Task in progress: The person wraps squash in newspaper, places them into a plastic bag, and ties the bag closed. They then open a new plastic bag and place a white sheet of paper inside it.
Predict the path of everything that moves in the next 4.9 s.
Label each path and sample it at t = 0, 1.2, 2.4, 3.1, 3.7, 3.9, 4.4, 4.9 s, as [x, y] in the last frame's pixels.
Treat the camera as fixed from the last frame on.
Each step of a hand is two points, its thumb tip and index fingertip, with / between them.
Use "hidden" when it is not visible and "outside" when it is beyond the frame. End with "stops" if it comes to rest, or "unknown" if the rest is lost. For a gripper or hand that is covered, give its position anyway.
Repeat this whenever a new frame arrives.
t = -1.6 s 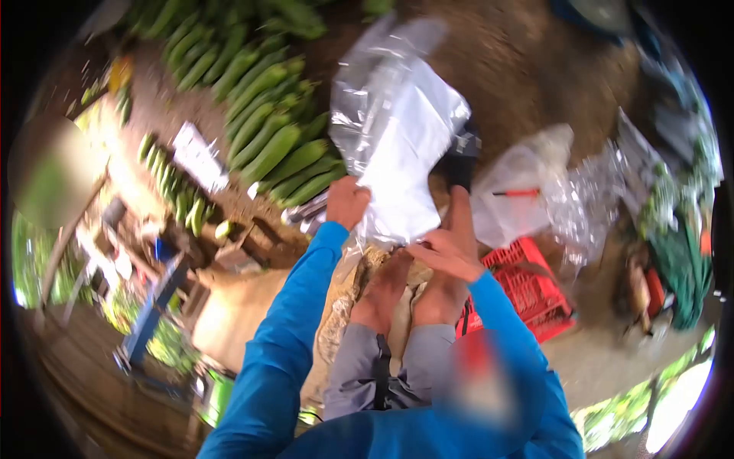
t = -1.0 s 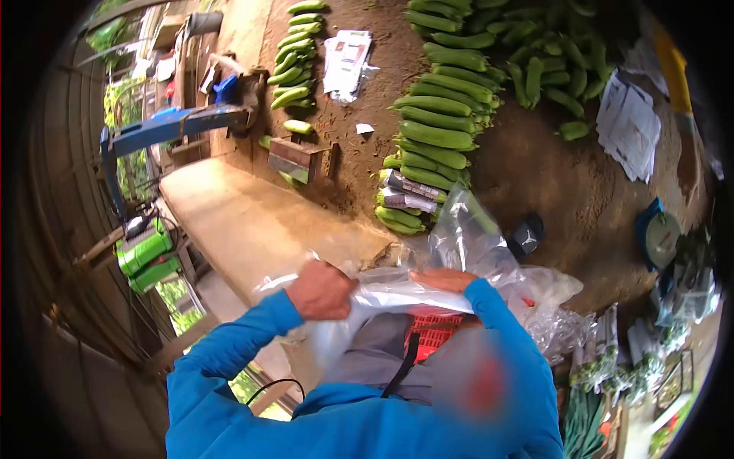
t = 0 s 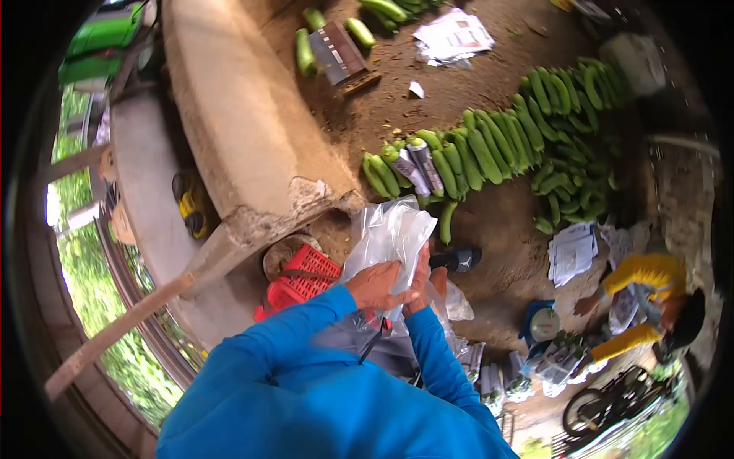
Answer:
stack of folded clear plastic bags: [390, 247] [308, 252] [284, 286] [308, 265] [216, 222] [223, 200] stops
left hand: [412, 290]/[396, 268] [266, 256]/[281, 274] [259, 298]/[266, 289] [289, 279]/[290, 272] [213, 267]/[218, 267] [220, 240]/[234, 236] [202, 238]/[193, 235] [216, 228]/[206, 227]
right hand: [406, 251]/[414, 232] [307, 240]/[319, 238] unknown

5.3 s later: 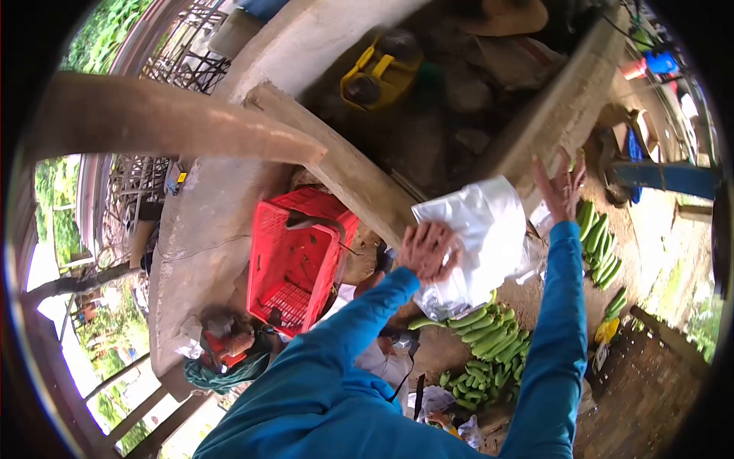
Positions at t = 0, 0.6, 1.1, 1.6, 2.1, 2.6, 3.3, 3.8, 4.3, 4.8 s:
stack of folded clear plastic bags: [473, 243] [480, 229] stops
clear plastic bag: hidden hidden hidden hidden [430, 145] [432, 144] [447, 156] [450, 159] [462, 140] [448, 154]
left hand: [455, 250]/[450, 234] [408, 85]/[401, 75] [397, 84]/[369, 67] [436, 172]/[432, 172] [439, 177]/[433, 168] [473, 166]/[472, 168] [404, 149]/[403, 149] [430, 152]/[429, 152] [450, 154]/[450, 150] [414, 139]/[414, 136]
right hand: [536, 161]/[561, 145] [535, 124]/[552, 110] stops

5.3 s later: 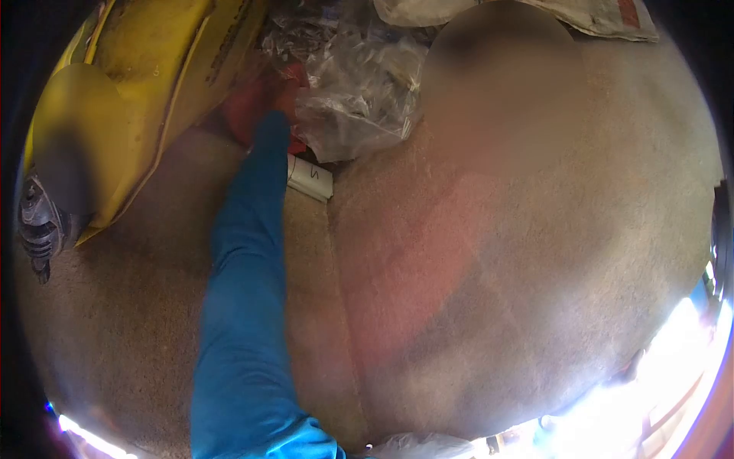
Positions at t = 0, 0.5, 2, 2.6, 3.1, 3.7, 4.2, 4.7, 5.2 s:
clear plastic bag: [361, 98] [554, 204] [488, 444] [402, 406] [403, 412] outside outside outside outside
clear plastic bag: hidden hidden [390, 280] [335, 296] [332, 286] [362, 313] stops
left hand: [296, 85]/[291, 76] [570, 248]/[572, 237] [428, 441]/[437, 431] [392, 413]/[387, 413] [410, 420]/[404, 419] outside outside outside outside

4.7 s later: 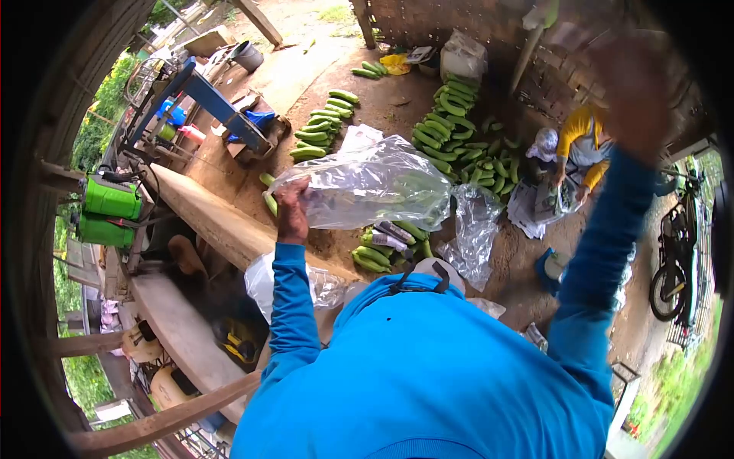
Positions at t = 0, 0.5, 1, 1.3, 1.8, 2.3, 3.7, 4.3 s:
clear plastic bag: [367, 189] [409, 225] [450, 220] [470, 222] [497, 236] [486, 248] [492, 258] [492, 252]
white folded sheet: hidden hidden hidden hidden [464, 322] [452, 324] [453, 342] [477, 329]
left hand: [290, 185]/[305, 178] [368, 194]/[388, 195] [417, 222]/[420, 227] [427, 238]/[427, 244] [458, 215]/[456, 219] [443, 241]/[441, 245] [464, 241]/[464, 245] [465, 239]/[463, 247]

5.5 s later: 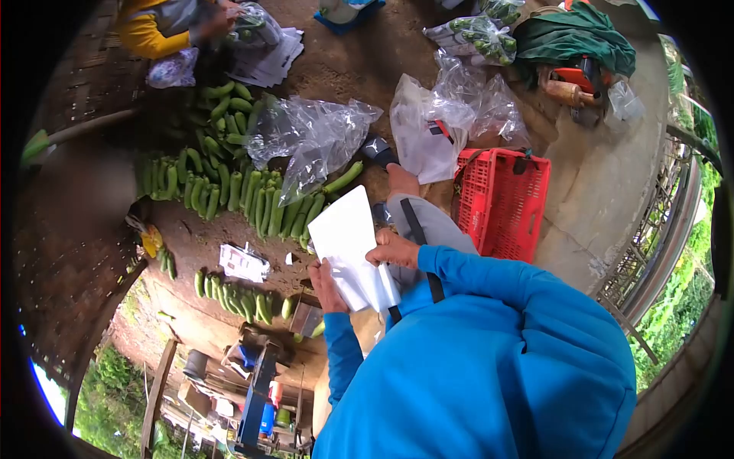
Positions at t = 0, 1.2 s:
white folded sheet: [353, 250] [321, 310]
left hand: [325, 259]/[329, 260] [307, 341]/[295, 327]
right hand: [370, 259]/[383, 258] [389, 253]/[391, 236]

